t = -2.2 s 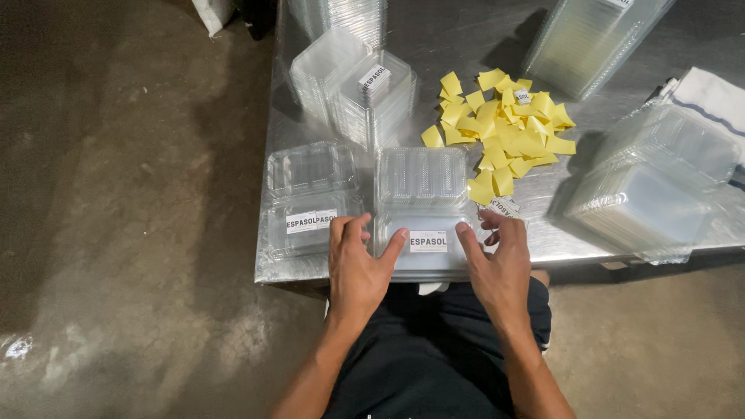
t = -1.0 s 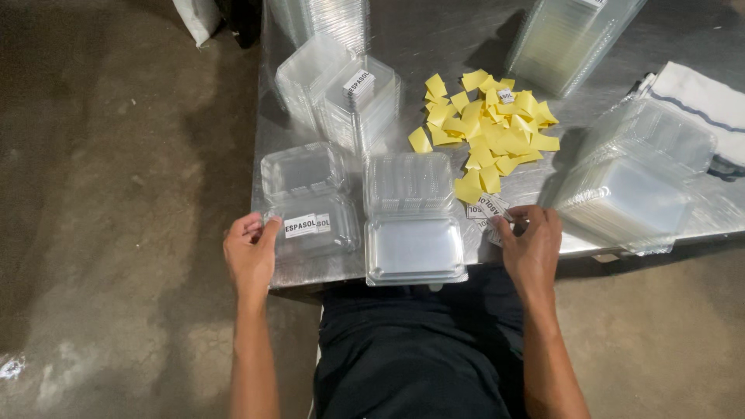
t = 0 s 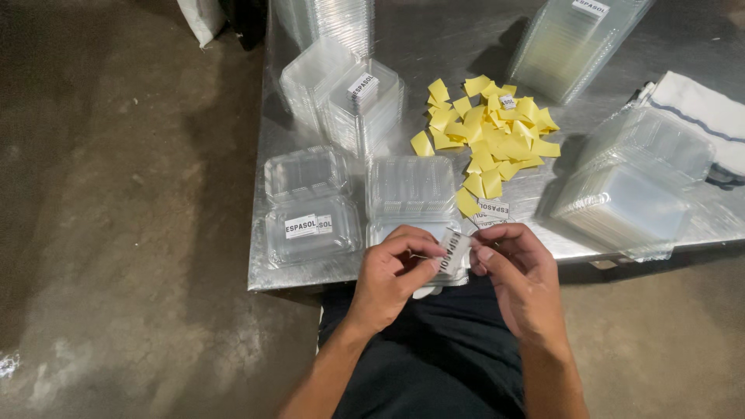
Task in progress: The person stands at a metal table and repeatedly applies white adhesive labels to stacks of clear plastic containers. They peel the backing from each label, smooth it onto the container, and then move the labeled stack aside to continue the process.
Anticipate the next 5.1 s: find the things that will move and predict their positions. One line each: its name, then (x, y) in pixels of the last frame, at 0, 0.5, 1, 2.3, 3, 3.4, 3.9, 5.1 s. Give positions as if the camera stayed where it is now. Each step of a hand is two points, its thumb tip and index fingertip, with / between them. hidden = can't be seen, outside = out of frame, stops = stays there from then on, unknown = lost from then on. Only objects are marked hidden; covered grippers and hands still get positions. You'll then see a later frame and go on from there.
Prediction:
white ESPASOL label: (453, 253) (429, 254) (425, 253) (424, 248) (412, 238) (464, 229) (428, 240) (421, 249)
left hand: (436, 266)/(443, 257) (434, 264)/(434, 256) (438, 271)/(442, 262) (438, 274)/(435, 269) (421, 250)/(403, 234) (405, 254)/(390, 231) (410, 248)/(398, 243) (411, 256)/(399, 258)
right hand: (480, 252)/(481, 233) (455, 269)/(449, 255) (456, 270)/(462, 258) (455, 272)/(475, 266) (438, 257)/(448, 242) (471, 231)/(469, 228) (447, 240)/(452, 239) (431, 247)/(443, 242)

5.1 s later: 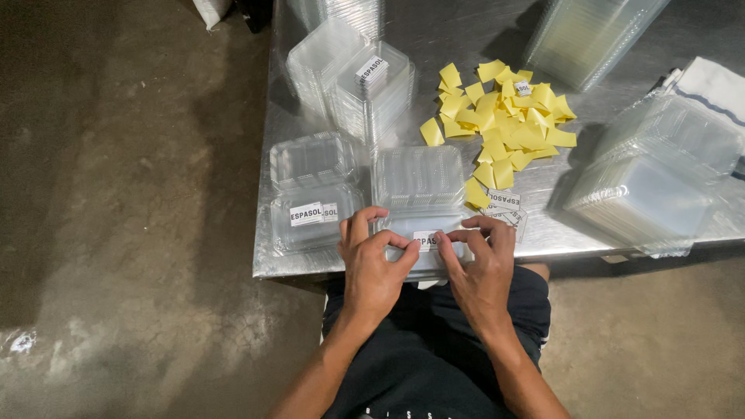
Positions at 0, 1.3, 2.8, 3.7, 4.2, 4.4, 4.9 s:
clear plastic clamshell container: (419, 209) (426, 210) (315, 194) (309, 198) stops
white ESPASOL label: (428, 241) (440, 251) (310, 215) (304, 218) stops
white ESPASOL label: hidden hidden (521, 201) (434, 241) (431, 242) (429, 248) (428, 257)
left hand: (418, 247)/(405, 249) (414, 243)/(380, 225) (346, 219)/(333, 203) (435, 250)/(434, 235) (444, 265)/(443, 254) (442, 268)/(442, 259) (442, 279)/(439, 265)
right hand: (438, 238)/(451, 234) (461, 238)/(473, 222) (532, 208)/(536, 206) (461, 248)/(466, 235) (460, 258)/(473, 248) (460, 266)/(476, 252) (467, 268)/(489, 258)

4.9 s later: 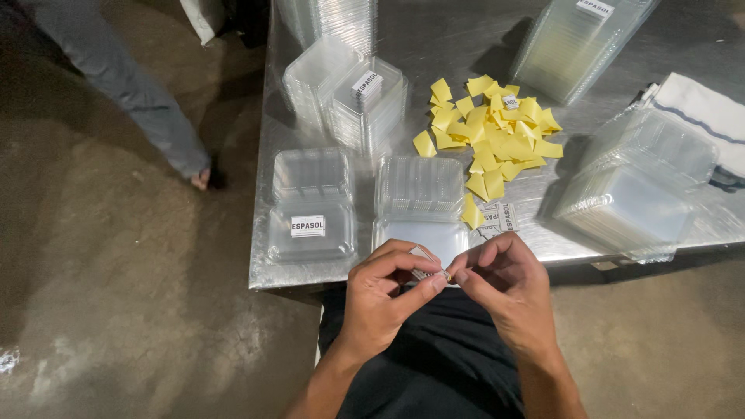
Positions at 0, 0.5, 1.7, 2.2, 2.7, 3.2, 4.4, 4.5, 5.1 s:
white ESPASOL label: (425, 262) (427, 249) (411, 232) (452, 242) (432, 244) (430, 247) stops
left hand: (439, 283)/(436, 269) (440, 283)/(436, 270) (419, 247)/(398, 222) (395, 249)/(381, 224) (417, 251)/(405, 253) (416, 256)/(408, 257) (406, 239)/(377, 224) (405, 241)/(373, 225) (401, 242)/(378, 219)
right hand: (463, 273)/(484, 262) (457, 273)/(478, 262) (427, 267)/(438, 250) (463, 240)/(461, 238) (448, 246)/(452, 244) (445, 242)/(454, 240) (458, 231)/(475, 226) (461, 235)/(478, 227) (477, 240)/(481, 221)

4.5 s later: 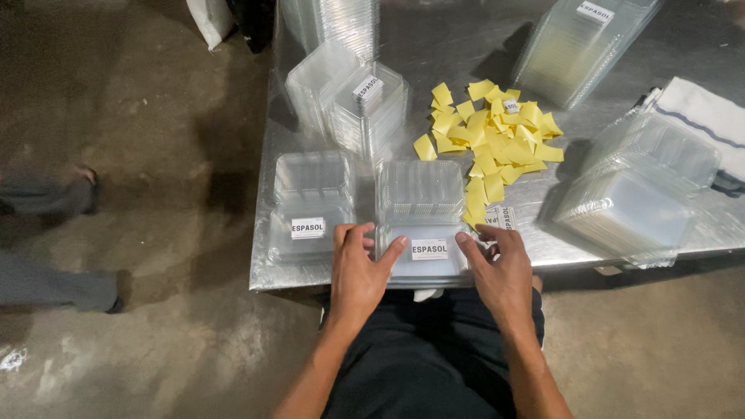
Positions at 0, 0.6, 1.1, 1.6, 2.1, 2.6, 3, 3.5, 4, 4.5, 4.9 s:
clear plastic clamshell container: (423, 221) (430, 219) (416, 220) (362, 203) (377, 210) (370, 204) (324, 215) (297, 186) (306, 199) stops
clear plastic clamshell container: hidden hidden hidden (380, 205) (397, 212) (387, 207) (416, 223) (421, 240) (435, 216) (433, 219) (430, 224)
white ESPASOL label: (430, 249) (432, 250) (393, 253) (365, 243) (368, 251) (371, 252) (328, 226) (285, 199) (300, 219) stops
left hand: (404, 240)/(374, 225) (401, 241)/(378, 219) (435, 281)/(338, 203) (406, 272)/(368, 207) (404, 267)/(373, 209) (407, 268)/(377, 210) (316, 247)/(322, 210) (328, 207)/(288, 186) (347, 228)/(301, 204) (435, 288)/(426, 241) (433, 277)/(425, 242)
right hand: (461, 235)/(478, 227) (476, 240)/(481, 221) (471, 258)/(466, 230) (434, 313)/(429, 263) (429, 300)/(429, 279) (435, 295)/(446, 285) (509, 230)/(515, 225) (519, 243)/(514, 238) (490, 277)/(497, 269) (518, 234)/(528, 231) (505, 229)/(517, 229)

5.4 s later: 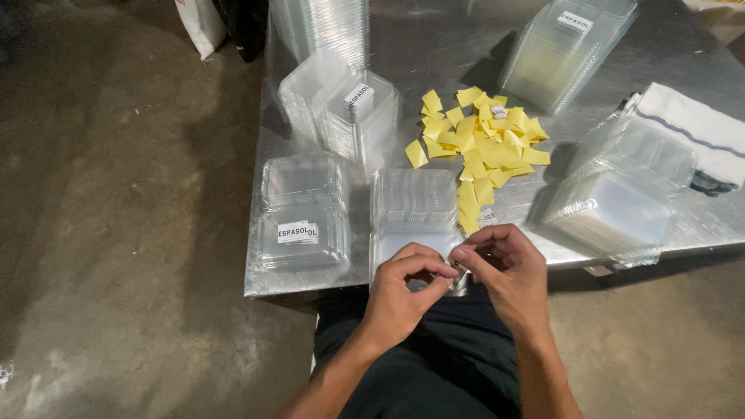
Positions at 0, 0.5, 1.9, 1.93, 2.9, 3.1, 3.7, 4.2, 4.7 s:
white ESPASOL label: (456, 265) (414, 246) (416, 260) (416, 259) (408, 252) (398, 244) (407, 253) stops
yellow label backing paper: hidden hidden hidden hidden (467, 198) (455, 186) stops
left hand: (448, 279)/(452, 270) (419, 266)/(416, 257) (430, 280)/(431, 268) (430, 280)/(431, 268) (402, 263)/(402, 263) (396, 251)/(391, 242) (416, 258)/(392, 244) (403, 258)/(396, 260) (401, 260)/(390, 265)
right hand: (464, 252)/(472, 242) (443, 270)/(453, 254) (451, 273)/(466, 265) (451, 274)/(466, 265) (489, 202)/(495, 196) (475, 212)/(480, 204) (426, 267)/(431, 252) (432, 250)/(437, 246) (423, 244)/(433, 243)

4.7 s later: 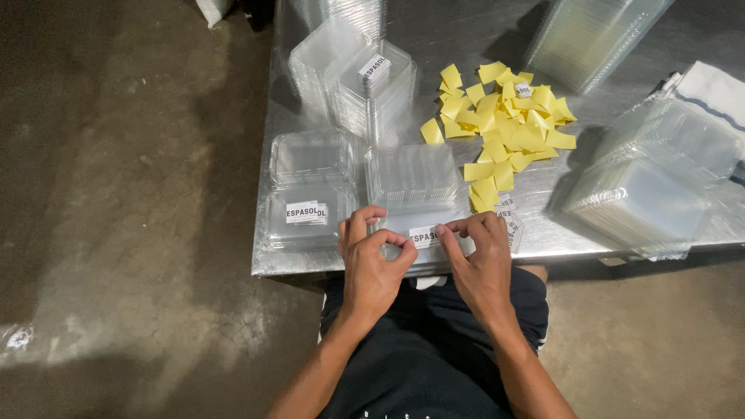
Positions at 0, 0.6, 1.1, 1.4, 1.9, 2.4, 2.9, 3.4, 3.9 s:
clear plastic clamshell container: (312, 191) (312, 191) (312, 191) (312, 191) (271, 187) (255, 205) (243, 207) (238, 203) (325, 198)
clear plastic clamshell container: (414, 207) (414, 207) (414, 207) (420, 212) (430, 207) (437, 210) stops
white ESPASOL label: (303, 211) (303, 211) (303, 211) (303, 211) (272, 221) (251, 228) hidden hidden hidden
white ESPASOL label: (426, 236) (426, 237) (426, 235) (430, 240) (443, 238) stops
left hand: (414, 247)/(403, 252) (415, 248)/(402, 252) (404, 234)/(372, 215) (407, 235)/(373, 223) (300, 189)/(258, 166) (316, 212)/(288, 183) (291, 224)/(261, 204) (269, 199)/(253, 187) (383, 212)/(369, 189)
right hand: (438, 231)/(449, 230) (437, 232)/(447, 231) (453, 217)/(472, 214) (458, 225)/(475, 218) (476, 228)/(493, 223) (477, 222)/(492, 218) (477, 220)/(494, 218) (476, 222)/(491, 219) (485, 220)/(494, 216)

